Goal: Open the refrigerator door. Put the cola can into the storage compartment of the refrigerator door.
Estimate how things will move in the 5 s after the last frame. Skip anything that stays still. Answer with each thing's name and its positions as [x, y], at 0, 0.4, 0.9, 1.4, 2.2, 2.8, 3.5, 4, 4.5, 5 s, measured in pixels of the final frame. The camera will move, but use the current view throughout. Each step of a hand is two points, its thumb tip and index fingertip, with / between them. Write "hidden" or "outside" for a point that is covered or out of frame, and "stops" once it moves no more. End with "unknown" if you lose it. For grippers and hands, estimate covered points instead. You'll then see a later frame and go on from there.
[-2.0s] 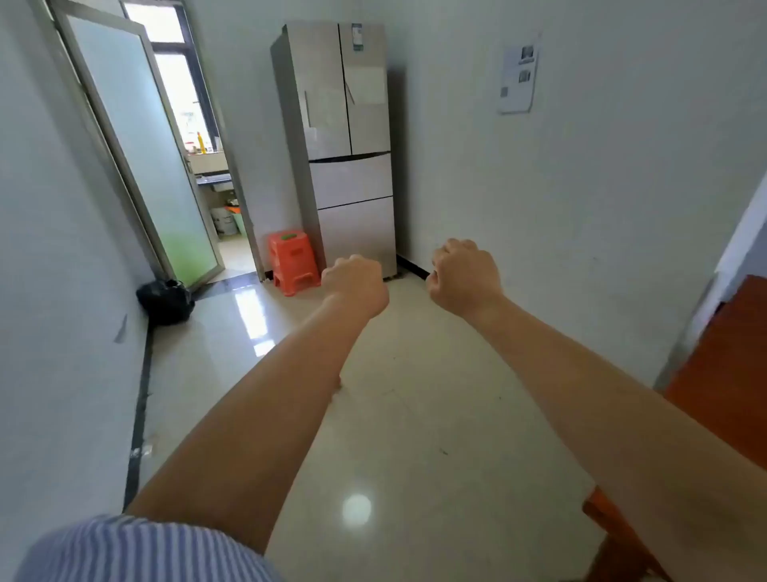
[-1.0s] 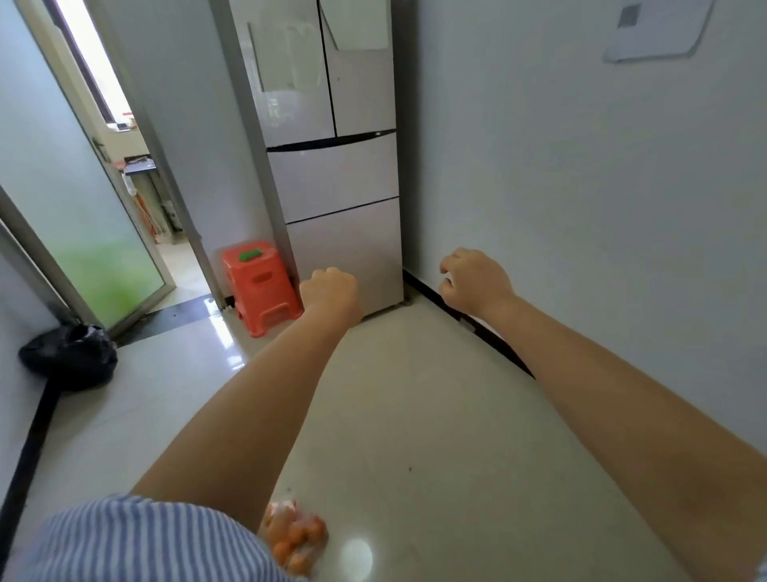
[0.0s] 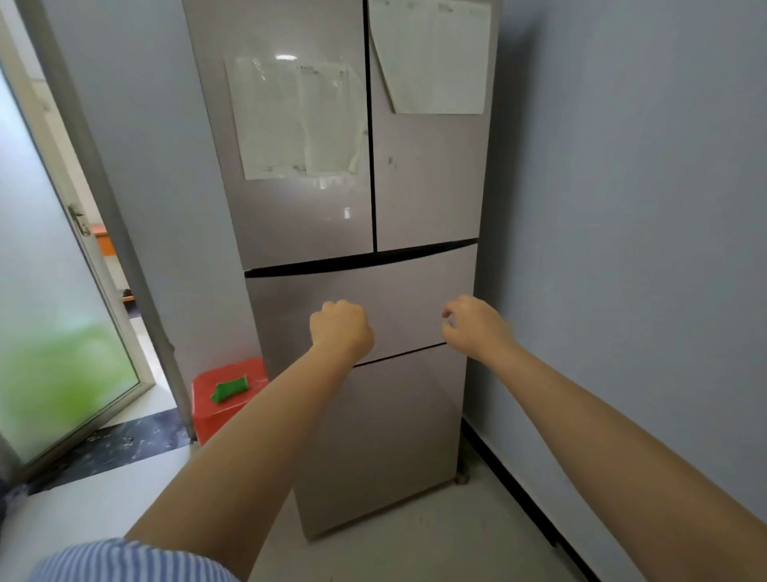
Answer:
left upper refrigerator door: [294, 130] [294, 130] [295, 177] [315, 168] [358, 149] [358, 149] [268, 128] [179, 120] [185, 187] hidden
right upper refrigerator door: [430, 122] [430, 122] [414, 163] [445, 162] [501, 159] [539, 124] [486, 139] hidden hidden hidden
left hand: [355, 322]/[348, 327] [359, 268]/[359, 277] [340, 241]/[342, 256] [340, 240]/[343, 252] [405, 273]/[387, 270] [439, 236]/[435, 215] [289, 278]/[281, 240] [172, 258]/[174, 217] [33, 474]/[2, 436] unknown
right hand: [450, 317]/[445, 312] [408, 256]/[408, 260] [393, 237]/[390, 245] [404, 241]/[397, 248] [479, 253]/[496, 253] [510, 238]/[512, 236] [350, 269]/[338, 242] [246, 248]/[227, 217] [142, 331]/[113, 307] outside

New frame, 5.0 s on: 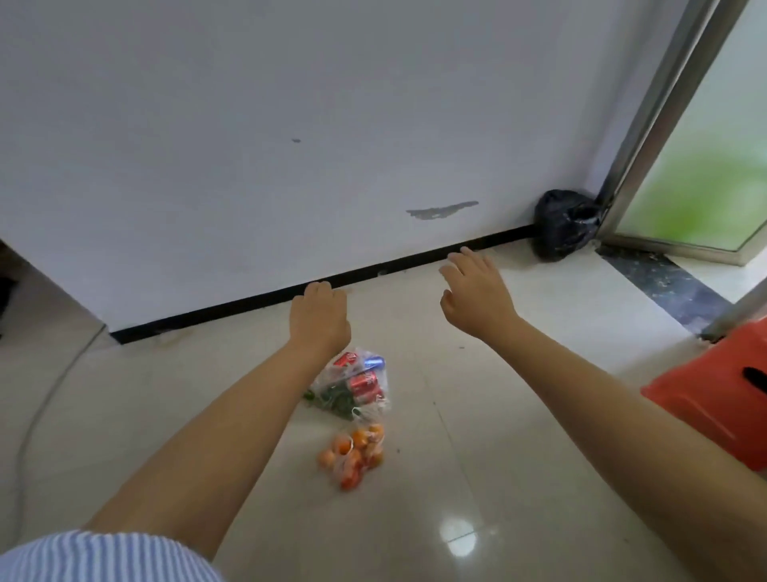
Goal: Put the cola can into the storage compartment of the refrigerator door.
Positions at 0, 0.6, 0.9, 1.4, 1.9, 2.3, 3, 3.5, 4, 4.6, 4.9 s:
red cola can: [345, 361] [345, 361] [345, 361] [345, 361] [345, 361] [345, 361] [345, 361] [356, 365] [352, 367] [340, 378] [334, 380]
left hand: [337, 310]/[334, 295] [262, 329]/[270, 326] [264, 307]/[270, 307] [267, 286]/[273, 289] [309, 347]/[323, 345] [336, 355]/[339, 360] [357, 355]/[361, 355] [352, 375]/[360, 363] [349, 375]/[354, 362] [346, 381]/[353, 369] [345, 379]/[355, 370]
right hand: [452, 295]/[449, 277] [355, 339]/[359, 332] [343, 340]/[349, 340] [298, 337]/[301, 344] [324, 362]/[332, 360] [347, 387]/[352, 388] [373, 385]/[377, 384] [365, 371]/[379, 374] [360, 375]/[364, 379] stops

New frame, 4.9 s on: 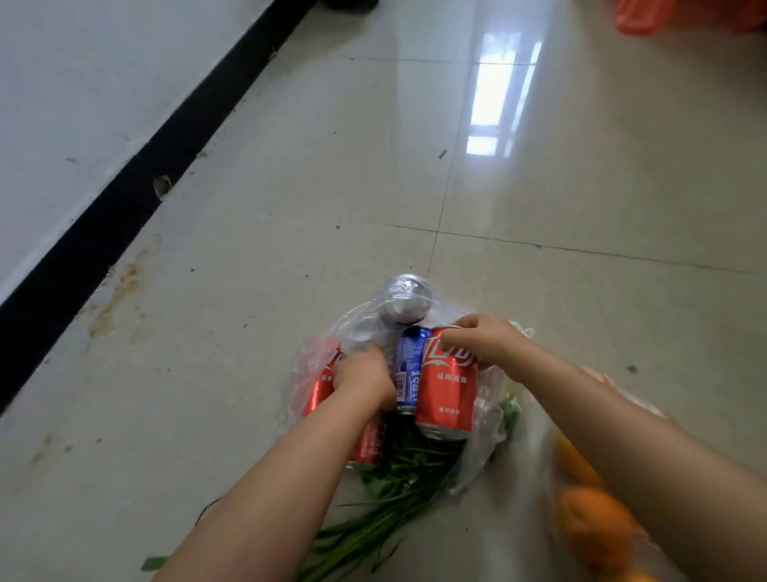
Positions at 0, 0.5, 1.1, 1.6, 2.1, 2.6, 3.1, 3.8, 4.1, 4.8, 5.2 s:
red cola can: [366, 432] [351, 466] [349, 420] hidden hidden hidden hidden hidden hidden hidden hidden
red cola can: [447, 384] [444, 405] [454, 420] hidden hidden hidden hidden hidden hidden hidden hidden
left hand: [383, 396]/[370, 358] [379, 468]/[368, 413] [373, 449]/[345, 371] unknown
right hand: [435, 342]/[441, 338] [427, 360]/[433, 352] [443, 465]/[433, 371] unknown

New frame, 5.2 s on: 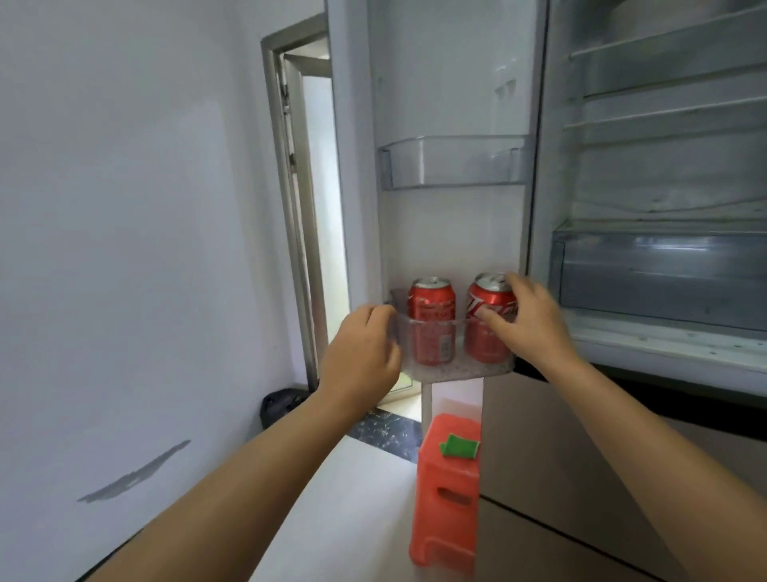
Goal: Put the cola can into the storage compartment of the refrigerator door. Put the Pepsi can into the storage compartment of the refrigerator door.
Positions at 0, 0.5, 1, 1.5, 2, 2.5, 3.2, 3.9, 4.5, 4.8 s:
red cola can: [489, 319] [465, 327] stops
left hand: [394, 331]/[395, 304] outside outside outside outside outside outside outside outside outside
right hand: [481, 310]/[504, 275] outside/[48, 516] outside outside outside outside outside outside outside outside

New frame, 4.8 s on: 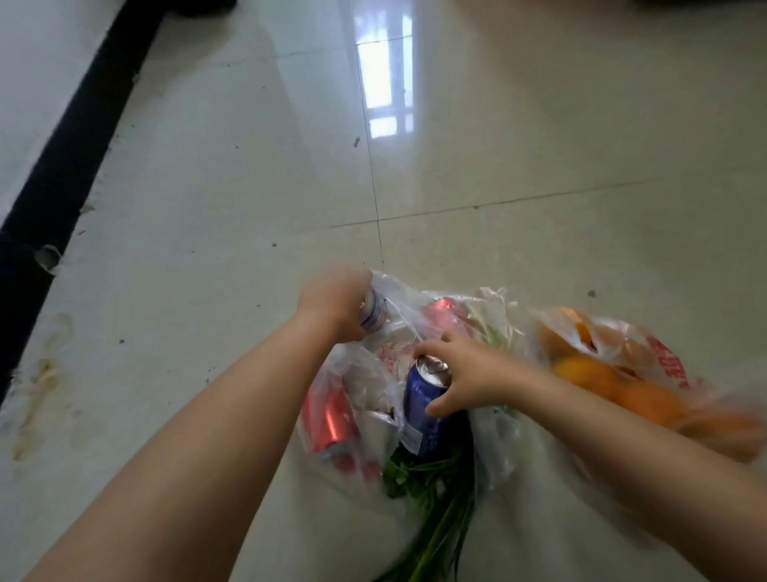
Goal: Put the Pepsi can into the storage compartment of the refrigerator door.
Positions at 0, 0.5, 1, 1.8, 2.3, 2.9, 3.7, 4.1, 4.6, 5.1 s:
blue Pepsi can: [369, 308] [352, 388] [358, 389] [287, 371] hidden hidden hidden hidden hidden hidden
blue Pepsi can: [424, 406] [412, 371] [402, 362] [410, 348] hidden hidden hidden hidden hidden hidden
left hand: [362, 323]/[363, 276] [337, 415]/[335, 352] [357, 379]/[368, 350] [318, 385]/[269, 330] unknown
right hand: [419, 410]/[404, 347] [411, 391]/[409, 333] [411, 383]/[401, 323] [415, 368]/[408, 294] unknown

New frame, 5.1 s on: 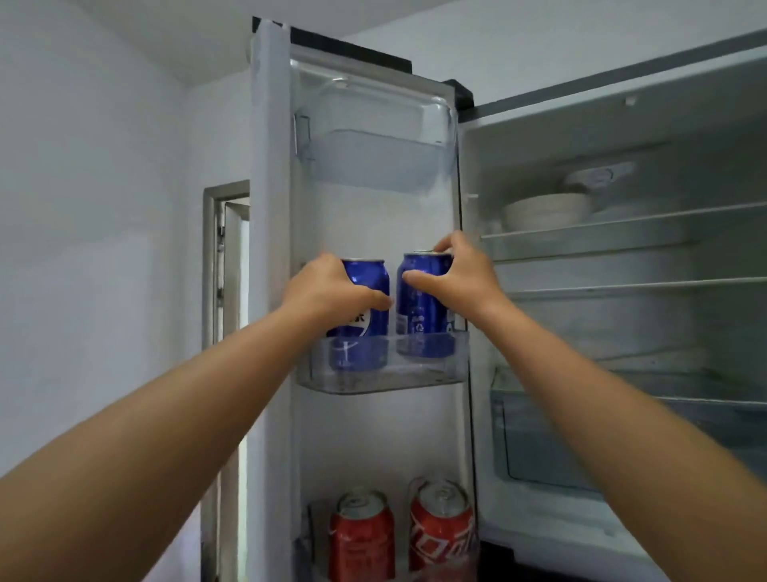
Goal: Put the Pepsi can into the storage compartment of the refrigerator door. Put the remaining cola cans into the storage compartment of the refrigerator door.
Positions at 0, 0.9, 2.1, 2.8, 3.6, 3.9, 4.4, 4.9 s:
left hand: [392, 296]/[351, 289] [369, 293]/[319, 234] unknown
right hand: [403, 272]/[431, 252] [411, 288]/[422, 255] unknown

